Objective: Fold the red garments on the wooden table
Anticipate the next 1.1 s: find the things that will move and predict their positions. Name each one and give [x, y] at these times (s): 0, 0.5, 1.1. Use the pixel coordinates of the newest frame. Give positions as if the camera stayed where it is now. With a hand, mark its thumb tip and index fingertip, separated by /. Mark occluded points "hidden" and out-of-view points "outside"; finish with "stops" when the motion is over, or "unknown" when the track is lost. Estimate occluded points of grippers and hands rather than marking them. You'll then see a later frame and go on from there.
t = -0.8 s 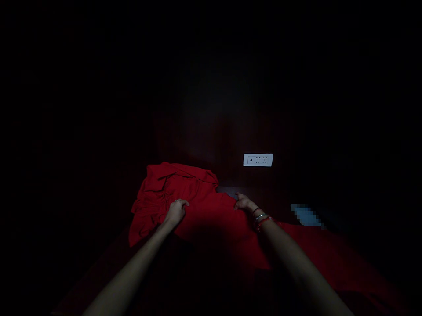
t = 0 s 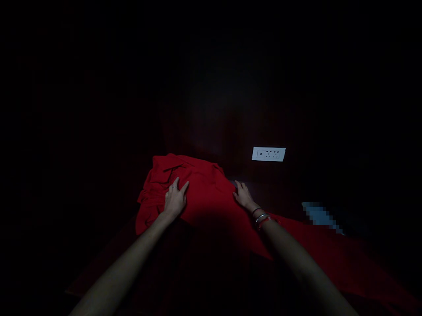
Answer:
left hand: [185, 195]/[188, 184] [206, 255]/[211, 235] [208, 237]/[211, 223]
right hand: [234, 193]/[235, 182] [226, 242]/[222, 225] [292, 246]/[285, 225]

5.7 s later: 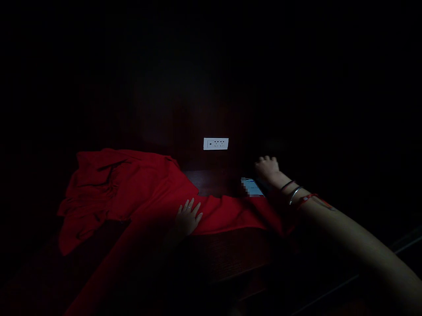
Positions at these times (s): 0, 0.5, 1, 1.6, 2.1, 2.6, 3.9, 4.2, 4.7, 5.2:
red garment with long ties: [173, 221] [167, 222] [170, 224] [166, 225] [167, 225] [172, 228] [168, 232] [182, 229] [185, 226] [186, 219]
left hand: [201, 213]/[200, 202] [184, 212]/[182, 202] [168, 213]/[166, 204] [174, 228]/[176, 213] [172, 206]/[179, 202] [174, 213]/[179, 206] [138, 221]/[132, 216] [136, 237]/[136, 231] [153, 221]/[140, 221] [146, 203]/[147, 194]
right hand: [259, 172]/[258, 170] [224, 199]/[223, 198] [195, 208]/[193, 198] [198, 212]/[197, 201] unknown

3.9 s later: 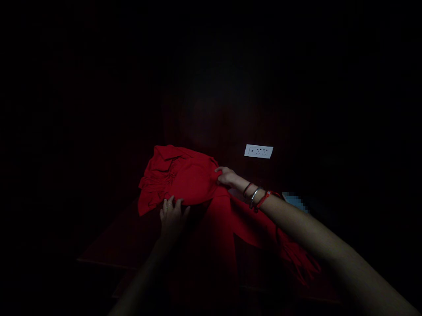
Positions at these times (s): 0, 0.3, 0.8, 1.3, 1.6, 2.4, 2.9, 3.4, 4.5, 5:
red garment with long ties: [208, 224] [220, 225] [221, 223] [221, 218] [218, 208] [232, 208] [236, 224] [248, 227] [252, 232] [255, 233]
left hand: [186, 207]/[182, 201] [184, 219]/[184, 214] [197, 210]/[186, 207] [192, 194]/[192, 187] [194, 179]/[193, 180] [208, 210]/[207, 204] [218, 220]/[217, 224] [232, 226]/[230, 227] [234, 228]/[232, 222] [236, 230]/[239, 230]
right hand: [218, 183]/[214, 173] [233, 181]/[225, 173] [239, 218]/[235, 203] [226, 180]/[230, 173] [228, 179]/[226, 177] [250, 193]/[252, 186] [257, 216]/[248, 207] [270, 211]/[261, 208] [267, 228]/[263, 229] [266, 223]/[256, 218]

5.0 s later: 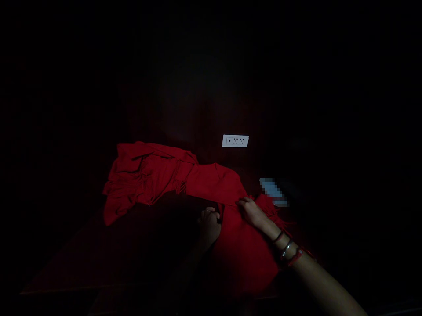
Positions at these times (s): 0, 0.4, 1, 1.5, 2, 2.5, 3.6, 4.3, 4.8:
red garment with long ties: [234, 221] [231, 221] [224, 219] [220, 220] [220, 221] [219, 221] [214, 224] [214, 217] [214, 215]
left hand: [216, 222]/[219, 221] [214, 217]/[211, 212] [196, 214]/[198, 207] [188, 210]/[190, 203] [152, 197]/[150, 192] [134, 199]/[133, 191] unknown
right hand: [244, 210]/[235, 207] [249, 208]/[236, 205] [248, 208]/[237, 206] [247, 208]/[238, 208] [252, 210]/[240, 207] [249, 209]/[239, 206] [194, 214]/[193, 200] [228, 201]/[224, 200] [238, 204]/[232, 200]

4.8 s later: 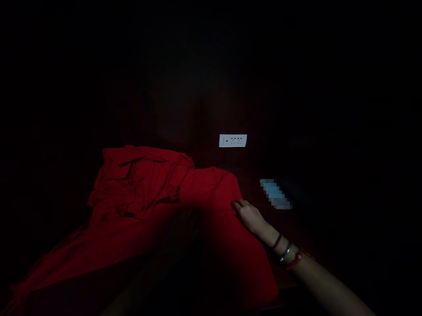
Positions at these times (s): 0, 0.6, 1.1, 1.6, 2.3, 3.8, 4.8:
red garment with long ties: [212, 223] [217, 225] [219, 223] [221, 225] [221, 220] stops
left hand: [194, 231]/[197, 218] [203, 236]/[203, 219] [204, 223]/[203, 207] [208, 214]/[207, 197] [214, 203]/[210, 190] [213, 214]/[222, 206] [226, 216]/[227, 210]
right hand: [239, 210]/[231, 205] [253, 212]/[245, 202] [250, 219]/[243, 207] [250, 210]/[244, 202] [244, 186]/[242, 187] [244, 186]/[240, 181] [236, 182]/[231, 185]

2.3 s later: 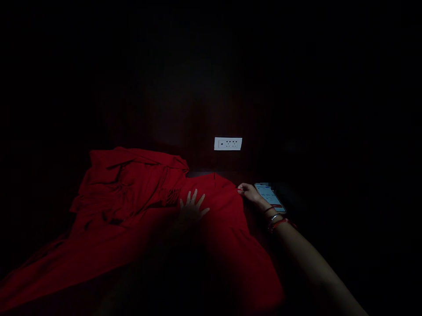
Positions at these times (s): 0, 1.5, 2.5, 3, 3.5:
left hand: [208, 208]/[203, 195] [205, 220]/[216, 212] [220, 222]/[221, 216] [219, 228]/[221, 218] [218, 228]/[225, 221]
right hand: [238, 190]/[236, 191] [238, 191]/[234, 186] [230, 186]/[226, 189] [234, 177]/[231, 178] [224, 180]/[222, 178]

